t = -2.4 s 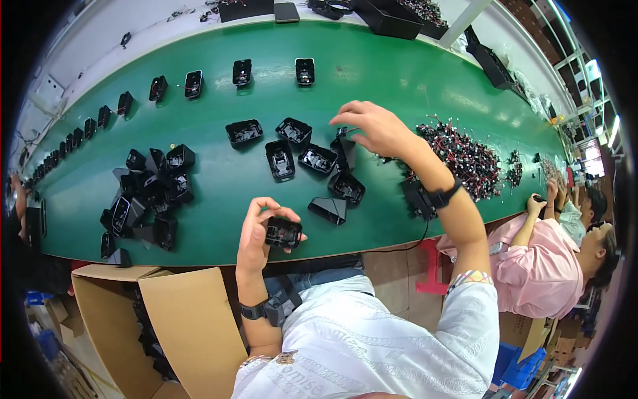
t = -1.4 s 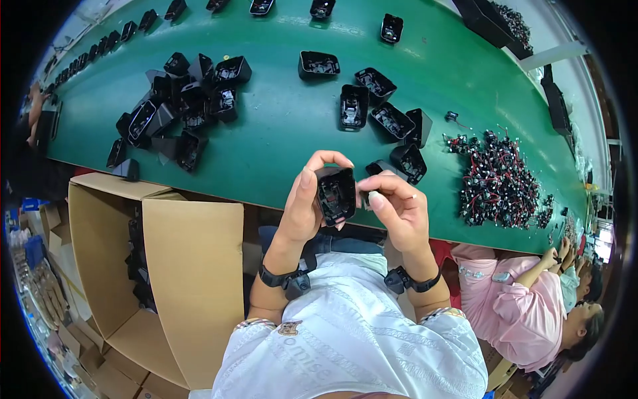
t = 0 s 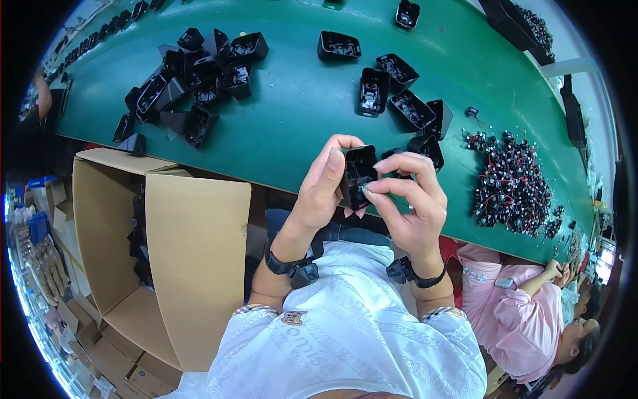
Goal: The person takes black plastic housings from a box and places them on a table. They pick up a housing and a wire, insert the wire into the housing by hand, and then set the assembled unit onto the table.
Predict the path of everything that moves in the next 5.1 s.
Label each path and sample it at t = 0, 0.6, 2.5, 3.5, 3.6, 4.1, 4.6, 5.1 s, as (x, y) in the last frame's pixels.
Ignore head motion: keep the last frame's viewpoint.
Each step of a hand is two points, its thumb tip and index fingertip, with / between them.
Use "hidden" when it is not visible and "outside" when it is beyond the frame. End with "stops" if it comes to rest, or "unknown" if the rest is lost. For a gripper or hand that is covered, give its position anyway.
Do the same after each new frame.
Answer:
black plastic housing: (359, 178) (344, 174) (372, 193) (377, 168) (372, 168) (383, 176) (431, 15) (413, 14)
small wired circuit board: (365, 190) (340, 186) hidden hidden hidden hidden hidden hidden
left hand: (327, 147)/(365, 151) (305, 150)/(350, 149) (387, 169)/(368, 200) (385, 173)/(377, 132) (382, 173)/(371, 132) (375, 169)/(385, 137) (358, 149)/(359, 134) (347, 144)/(347, 131)
right hand: (370, 196)/(376, 188) (348, 198)/(352, 185) (374, 234)/(394, 206) (416, 190)/(398, 163) (402, 193)/(389, 181) (407, 205)/(394, 192) (424, 35)/(433, 26) (442, 42)/(449, 26)

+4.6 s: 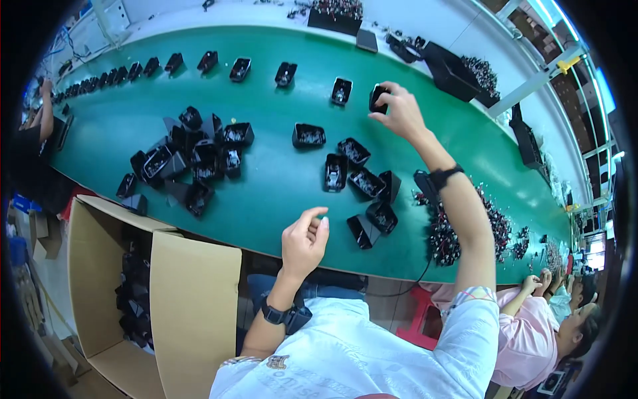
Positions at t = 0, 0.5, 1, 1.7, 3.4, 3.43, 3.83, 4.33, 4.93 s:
black plastic housing: (379, 99) (363, 100) stops
black plastic housing: (232, 163) (232, 163) (231, 162) (274, 181) (324, 249) (323, 250) (336, 254) (364, 239) (352, 244)
small wired circuit board: (419, 174) (419, 174) (417, 170) (375, 237) (333, 256) (329, 259) (331, 259) hidden hidden
left hand: (325, 220)/(325, 208) (316, 217)/(316, 206) (276, 168)/(256, 148) (278, 196)/(263, 179) (314, 267)/(319, 223) (313, 267)/(318, 223) (316, 259)/(327, 226) (356, 253)/(333, 216) (360, 271)/(355, 217)
right hand: (374, 116)/(382, 106) (389, 119)/(395, 103) (417, 174)/(419, 167) (379, 243)/(377, 235) (338, 261)/(340, 251) (336, 262)/(337, 252) (335, 281)/(338, 258) (389, 261)/(361, 228) (370, 267)/(347, 245)

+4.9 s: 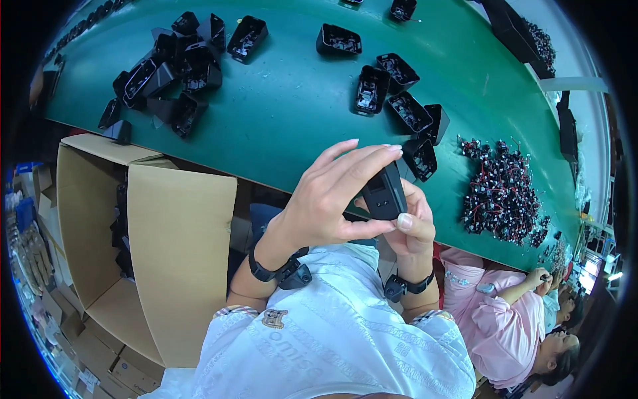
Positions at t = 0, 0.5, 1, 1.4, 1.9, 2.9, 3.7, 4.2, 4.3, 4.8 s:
black plastic housing: (383, 190) (380, 207) (371, 212) (374, 215) (380, 236) (378, 180) (371, 177) (372, 184) (387, 188) (412, 194)
small wired circuit board: hidden hidden hidden hidden hidden (365, 197) (356, 183) hidden hidden hidden
left hand: (386, 226)/(394, 155) (383, 226)/(399, 168) (375, 229)/(387, 172) (381, 232)/(395, 178) (380, 251)/(404, 208) (347, 211)/(354, 151) (338, 192)/(348, 142) (375, 215)/(367, 143) (387, 223)/(377, 148) (382, 217)/(378, 149)
right hand: (400, 224)/(374, 187) (398, 226)/(365, 196) (391, 230)/(357, 199) (394, 234)/(358, 207) (399, 252)/(362, 223) (360, 218)/(373, 190) (359, 205)/(371, 185) (362, 218)/(377, 196) (376, 225)/(388, 198) (430, 225)/(413, 190)

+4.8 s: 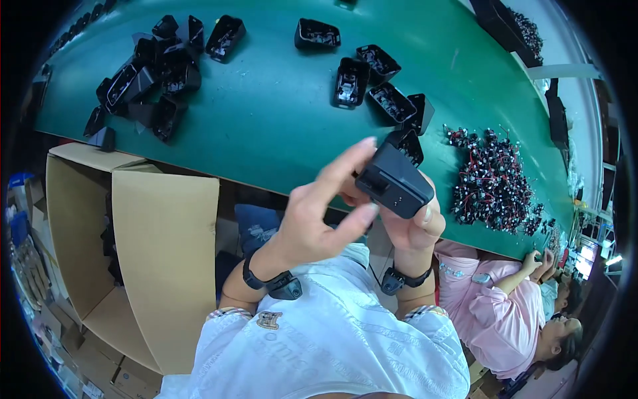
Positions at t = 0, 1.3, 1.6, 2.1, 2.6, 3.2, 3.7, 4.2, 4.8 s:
black plastic housing: (395, 182) outside stops
black plastic housing: (350, 83) (350, 83) (351, 91) (337, 103) (332, 98) (335, 102) (363, 165) (345, 187) (355, 209)
small wired circuit board: hidden (460, 133) (446, 136) (469, 121) (473, 114) (475, 123) (394, 149) (375, 162) (380, 174)
left hand: (367, 208)/(359, 139) (342, 111)/(338, 62) (341, 118)/(341, 70) (342, 123)/(324, 72) (341, 119)/(321, 66) (348, 128)/(321, 71) (333, 196)/(371, 143) (340, 226)/(364, 166) (354, 254)/(372, 175)
right hand: (417, 214)/(398, 180) (468, 142)/(469, 126) (445, 143)/(449, 129) (459, 124)/(461, 117) (463, 126)/(471, 96) (470, 124)/(464, 107) (406, 155)/(414, 124) (379, 181)/(382, 162) (380, 195)/(388, 178)

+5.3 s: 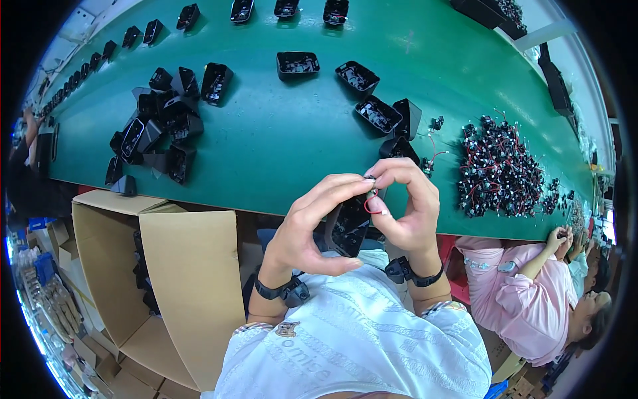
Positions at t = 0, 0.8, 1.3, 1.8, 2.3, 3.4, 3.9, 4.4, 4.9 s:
black plastic housing: (350, 223) (331, 202) (336, 201) (340, 205) (364, 199) (358, 183) (350, 173) (358, 13) (340, 16)
small wired circuit board: (371, 184) (367, 199) (351, 214) (340, 214) hidden hidden hidden hidden hidden
left hand: (357, 269)/(366, 187) (352, 246)/(333, 158) (366, 233)/(330, 164) (360, 229)/(341, 173) (377, 219)/(376, 158) (366, 200)/(357, 152) (384, 198)/(356, 122) (384, 210)/(363, 157) (375, 207)/(368, 162)
right hand: (371, 202)/(380, 187) (374, 205)/(379, 196) (353, 215)/(362, 208) (349, 219)/(348, 210) (371, 239)/(373, 214) (373, 211)/(370, 198) (368, 205)/(372, 177) (352, 32)/(362, 21) (361, 29)/(364, 11)

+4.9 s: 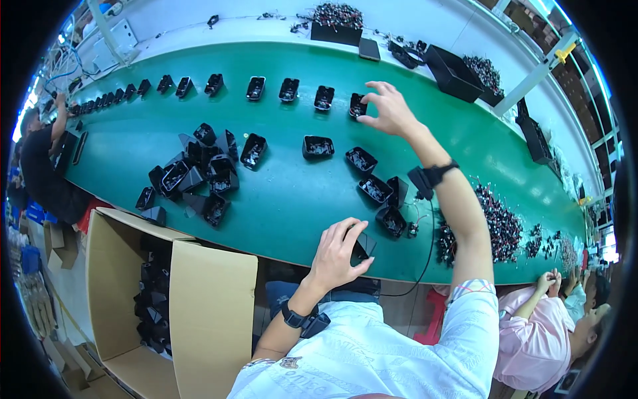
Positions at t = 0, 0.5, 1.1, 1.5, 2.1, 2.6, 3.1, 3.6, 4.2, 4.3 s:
black plastic housing: (362, 246) (352, 244) (347, 243) (344, 253) (342, 256) (328, 251) (328, 256) (327, 255) (355, 237) (355, 236)
small wired circuit board: (418, 192) (419, 191) (387, 227) (361, 235) (357, 255) (343, 260) (334, 268) hidden hidden hidden
left hand: (370, 260)/(365, 224) (359, 256)/(353, 214) (357, 253)/(347, 214) (357, 277)/(350, 228) (358, 284)/(343, 222) (306, 241)/(338, 228) (296, 240)/(337, 230) (309, 234)/(332, 225) (344, 233)/(345, 200) (345, 233)/(348, 202)
right hand: (363, 118)/(366, 102) (424, 200)/(423, 188) (389, 237)/(395, 228) (365, 244)/(367, 234) (363, 260)/(364, 251) (344, 268)/(346, 256) (338, 269)/(342, 262) (338, 280)/(336, 263) (373, 251)/(353, 241) (373, 252)/(356, 242)

